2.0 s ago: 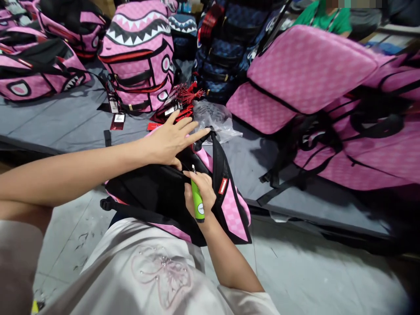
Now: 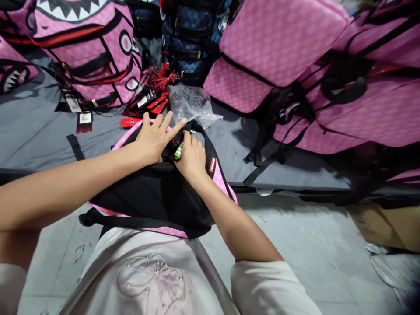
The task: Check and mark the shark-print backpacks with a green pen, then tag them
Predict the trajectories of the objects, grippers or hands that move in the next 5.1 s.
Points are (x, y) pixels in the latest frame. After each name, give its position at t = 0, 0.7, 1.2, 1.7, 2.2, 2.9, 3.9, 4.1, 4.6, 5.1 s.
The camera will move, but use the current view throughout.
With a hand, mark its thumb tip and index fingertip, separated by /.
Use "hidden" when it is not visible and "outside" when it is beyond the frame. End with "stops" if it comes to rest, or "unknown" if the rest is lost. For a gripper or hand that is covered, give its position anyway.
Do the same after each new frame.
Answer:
green marker pen: (178, 152) (185, 157) (184, 159) (180, 161) (180, 164) (180, 164) (178, 163) (174, 163) (171, 162) (176, 161)
pink shark-print backpack with black back: (163, 186) (164, 185) (157, 188) (158, 188) (158, 187) (160, 185) (156, 183) (156, 183) (154, 181) (161, 184)
left hand: (163, 158)/(184, 120) (163, 151)/(178, 125) (163, 146)/(176, 127) (161, 147)/(173, 122) (162, 146)/(173, 124) (163, 147)/(173, 126) stops
right hand: (178, 156)/(183, 135) (176, 152)/(182, 137) (170, 165)/(169, 157) (175, 164)/(168, 159) (175, 163)/(166, 161) (175, 163)/(167, 163) (168, 163)/(165, 159) (165, 162)/(163, 158) stops

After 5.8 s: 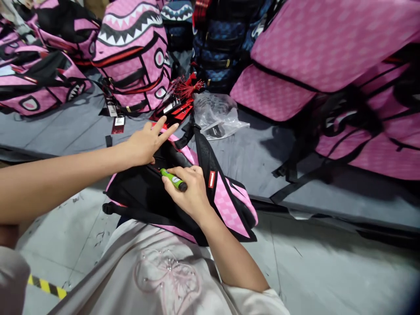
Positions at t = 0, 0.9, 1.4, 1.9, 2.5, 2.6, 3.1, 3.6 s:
green marker pen: (173, 179) (167, 169) (163, 165) stops
pink shark-print backpack with black back: (177, 192) (177, 190) (175, 187) stops
left hand: (152, 161)/(176, 125) (148, 147)/(175, 127) stops
right hand: (163, 178)/(164, 176) (159, 169)/(159, 163) (157, 165)/(153, 157) (158, 164)/(154, 157) stops

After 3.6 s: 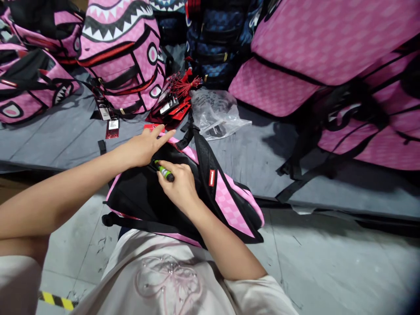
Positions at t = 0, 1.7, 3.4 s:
green marker pen: (165, 172) (226, 128) (162, 168)
pink shark-print backpack with black back: (180, 192) (177, 193) (171, 203)
left hand: (147, 152)/(173, 131) (154, 157)/(172, 132) (146, 172)/(134, 144)
right hand: (159, 172)/(155, 163) (227, 130)/(223, 130) (166, 166)/(161, 167)

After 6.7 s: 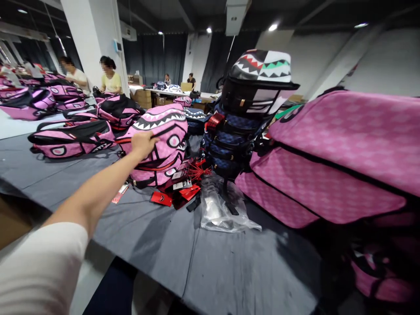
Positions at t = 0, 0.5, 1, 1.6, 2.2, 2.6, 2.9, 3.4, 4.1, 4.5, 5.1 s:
green marker pen: hidden (228, 303) (160, 282) (204, 296) outside outside outside outside (245, 311) outside (247, 314)
pink shark-print backpack with black back: (157, 136) (150, 200) (137, 313) (150, 300) outside (174, 288) (170, 285) (161, 271) (161, 267) (163, 269) (163, 275)

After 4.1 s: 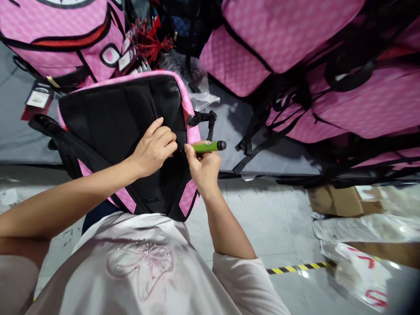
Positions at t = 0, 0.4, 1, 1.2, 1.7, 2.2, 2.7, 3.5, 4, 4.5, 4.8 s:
green marker pen: (206, 147) (207, 152) (207, 148) (206, 147) (222, 166) hidden (172, 208) (163, 192) (169, 171) (162, 159) (163, 165)
pink shark-print backpack with black back: (128, 144) (132, 147) (134, 151) (131, 150) (116, 157) (99, 213) (138, 209) (142, 195) (139, 185) (138, 184) (137, 182)
left hand: (172, 147)/(171, 150) (172, 149)/(172, 151) (172, 148)/(172, 151) (173, 149)/(173, 150) (169, 169)/(165, 171) (147, 190)/(126, 191) (127, 156)/(133, 101) (129, 161)/(156, 109) (135, 149)/(150, 102) (137, 146)/(145, 97) (138, 145)/(145, 101)
right hand: (187, 145)/(189, 153) (189, 147)/(191, 152) (188, 146)/(190, 153) (188, 146)/(190, 153) (203, 161)/(202, 165) unknown

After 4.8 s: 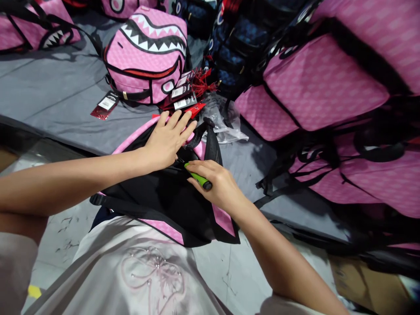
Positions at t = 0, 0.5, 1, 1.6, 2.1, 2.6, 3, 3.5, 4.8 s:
green marker pen: (198, 178) (195, 172) (192, 173) (193, 173) (191, 173) (191, 173) (189, 172) (175, 171) (166, 163)
left hand: (177, 155)/(196, 123) (177, 152)/(194, 124) (185, 152)/(199, 124) (185, 152)/(199, 123) (188, 155)/(202, 123) (178, 149)/(194, 125) (159, 153)/(185, 120) (149, 152)/(179, 112) (153, 144)/(162, 112)
right hand: (189, 178)/(183, 171) (188, 173)/(180, 164) (186, 173)/(176, 168) (186, 173)/(179, 166) (184, 172)/(179, 166) (183, 171)/(179, 166) (183, 171)/(179, 165) (170, 173)/(165, 166) (161, 163)/(159, 156)

